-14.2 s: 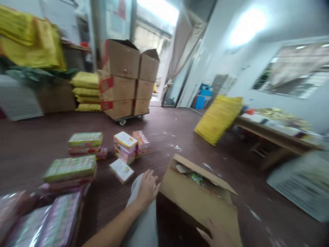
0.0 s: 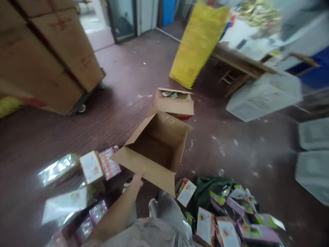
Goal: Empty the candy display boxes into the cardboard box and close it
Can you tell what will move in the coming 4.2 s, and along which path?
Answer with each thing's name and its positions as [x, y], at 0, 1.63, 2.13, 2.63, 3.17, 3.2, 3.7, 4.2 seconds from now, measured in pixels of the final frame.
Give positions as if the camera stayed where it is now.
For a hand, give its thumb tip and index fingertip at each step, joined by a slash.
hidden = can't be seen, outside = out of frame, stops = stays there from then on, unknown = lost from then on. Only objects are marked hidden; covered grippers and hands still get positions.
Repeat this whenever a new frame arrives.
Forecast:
open cardboard box with white handwritten number: [156, 148] hidden [174, 155] [174, 155] [157, 151] [157, 152] [152, 159] [172, 160]
left hand: [148, 169]/[146, 168] [108, 215]/[109, 206] unknown

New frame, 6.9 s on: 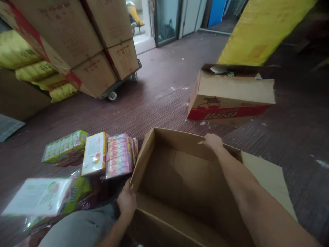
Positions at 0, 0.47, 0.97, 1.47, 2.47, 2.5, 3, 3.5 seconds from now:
open cardboard box with white handwritten number: [198, 192] [207, 177] [202, 175] [205, 178] [202, 176] [202, 177] [204, 179] [206, 193]
left hand: [129, 190]/[129, 180] [134, 188]/[135, 177] [60, 227]/[62, 223] [110, 239]/[96, 226] outside/[103, 230] outside/[102, 230] [103, 243]/[94, 231] outside
right hand: [198, 142]/[204, 142] [184, 220]/[184, 192] [182, 226]/[186, 210] [183, 232]/[191, 214] [181, 233]/[189, 215] [181, 233]/[189, 216] [182, 234]/[188, 218] [176, 238]/[179, 222]

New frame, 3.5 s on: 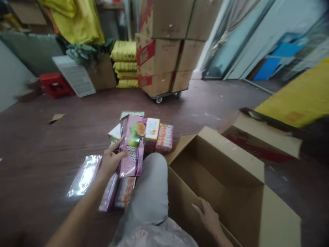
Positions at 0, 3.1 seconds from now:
open cardboard box with white handwritten number: [221, 192] [211, 186]
purple passion fruit candy display box: [133, 145] [239, 152]
left hand: [131, 152]/[125, 138] [204, 133]/[216, 144]
right hand: [195, 203]/[196, 198] [256, 174]/[271, 172]

